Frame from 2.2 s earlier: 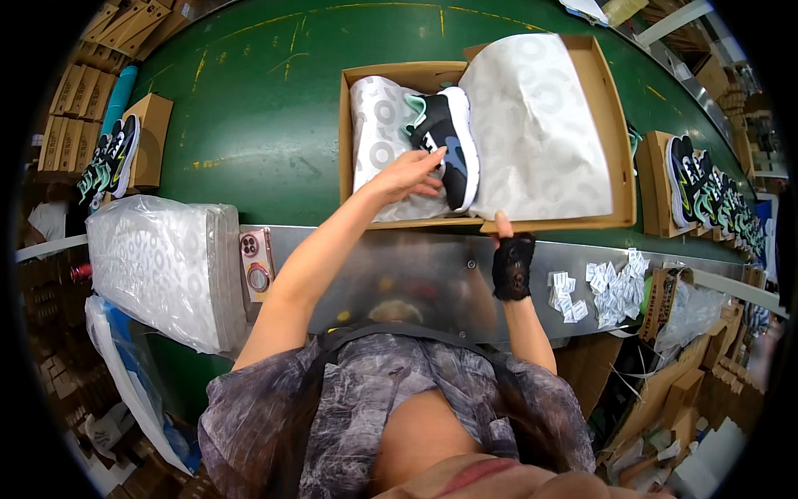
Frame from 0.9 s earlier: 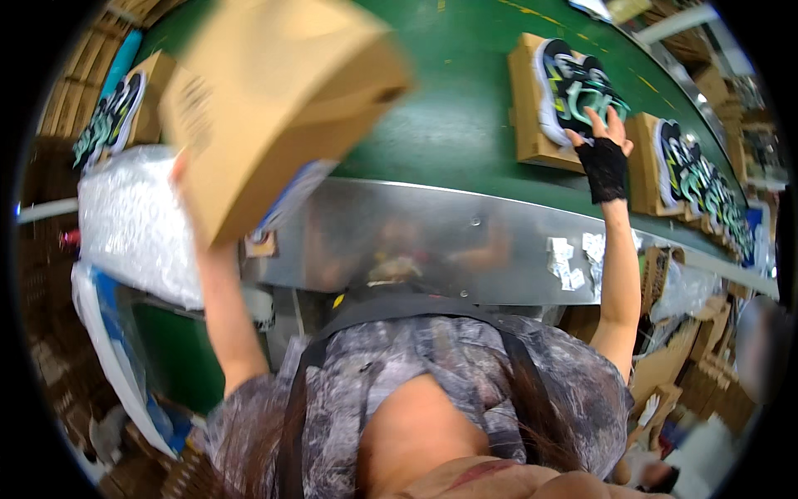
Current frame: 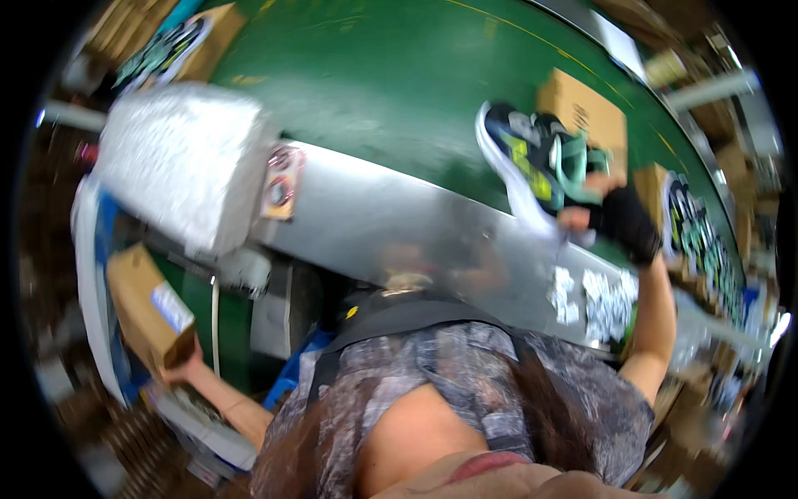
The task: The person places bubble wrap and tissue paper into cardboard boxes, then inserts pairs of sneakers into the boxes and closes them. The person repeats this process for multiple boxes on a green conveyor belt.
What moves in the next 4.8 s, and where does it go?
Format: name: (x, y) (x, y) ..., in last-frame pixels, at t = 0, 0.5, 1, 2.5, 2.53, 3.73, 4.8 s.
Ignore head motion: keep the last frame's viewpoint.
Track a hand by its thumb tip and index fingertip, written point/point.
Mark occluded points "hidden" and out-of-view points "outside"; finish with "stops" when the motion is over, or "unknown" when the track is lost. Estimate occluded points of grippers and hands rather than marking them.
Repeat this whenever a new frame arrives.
brown 361 kids shoebox: (150, 312) (373, 174) (441, 169) (444, 169) (434, 163) (384, 155) (238, 160)
black and mint sneaker: (524, 168) (488, 227) (495, 244) stops
black and mint sneaker: (564, 156) (525, 209) (542, 239) stops
white patterned tissue sheet: (554, 131) (554, 131) (554, 131) (423, 150) (397, 134) hidden hidden
left hand: (154, 362)/(162, 342) (303, 195)/(319, 187) (293, 158)/(329, 147) (424, 174)/(428, 182) (392, 156)/(399, 161) (312, 154)/(325, 157) (176, 229)/(199, 202)
right hand: (571, 224)/(576, 211) (488, 262)/(488, 225) (480, 244)/(497, 217) (486, 260)/(508, 220) (482, 257)/(505, 219) (382, 227)/(372, 209) (553, 157)/(551, 125)

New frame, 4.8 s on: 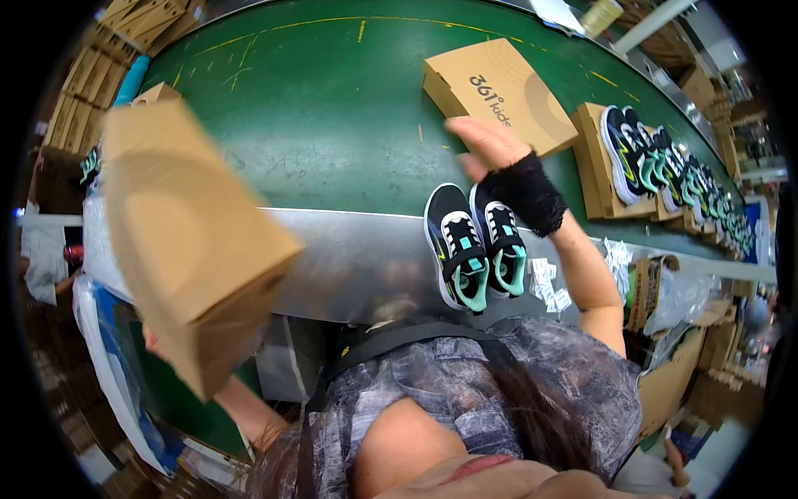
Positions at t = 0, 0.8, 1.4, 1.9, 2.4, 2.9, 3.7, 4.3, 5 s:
brown 361 kids shoebox: (499, 102) (385, 106) (418, 117) (417, 110) stops
black and mint sneaker: (455, 247) (455, 247) (455, 247) (455, 247) (455, 247) (455, 247) (455, 247) (447, 254) (340, 222)
white patterned tissue sheet: hidden hidden hidden hidden (147, 240) (129, 227) (345, 118) (409, 109) (359, 115)
left hand: (159, 317)/(172, 289) (430, 163)/(420, 105) (333, 179)/(330, 167) (162, 217)/(159, 210) (185, 236)/(171, 233) (96, 232)/(98, 221) (317, 137)/(304, 107) (297, 147)/(302, 148) (243, 141)/(246, 143)
right hand: (471, 158)/(454, 125) (456, 168)/(470, 131) (551, 203)/(546, 202) (545, 270)/(544, 263) (546, 256)/(549, 252) (392, 170)/(389, 142) (576, 138)/(579, 137) (466, 285)/(480, 263) (385, 268)/(420, 216)

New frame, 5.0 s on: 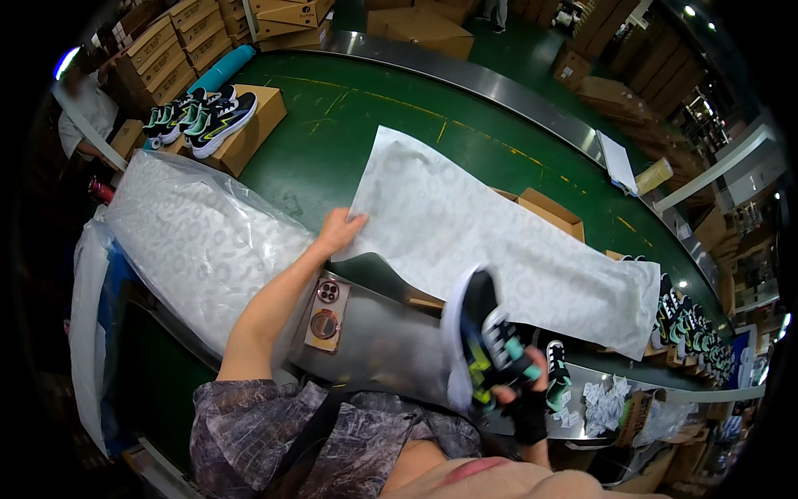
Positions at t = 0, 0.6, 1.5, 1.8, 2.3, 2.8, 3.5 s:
brown 361 kids shoebox: (530, 218) (530, 218) (530, 218) (530, 218) (530, 218) (448, 234) (504, 233)
black and mint sneaker: (484, 343) (442, 228) hidden hidden hidden hidden hidden
black and mint sneaker: (556, 374) (556, 374) (547, 358) (546, 361) (461, 314) (441, 237) (476, 238)
white patterned tissue sheet: (493, 249) (506, 241) (483, 228) (481, 226) (488, 217) stops
left hand: (366, 216)/(362, 217) (410, 212)/(412, 213) (429, 275)/(434, 253) (449, 272)/(452, 249) (449, 334)/(458, 298) (439, 223)/(432, 240) (464, 230)/(465, 244)
right hand: (496, 382)/(531, 349) (453, 244)/(462, 240) (549, 365)/(572, 353) (544, 388)/(575, 371) (499, 338)/(517, 305) (526, 301)/(515, 299) (532, 300)/(550, 291)

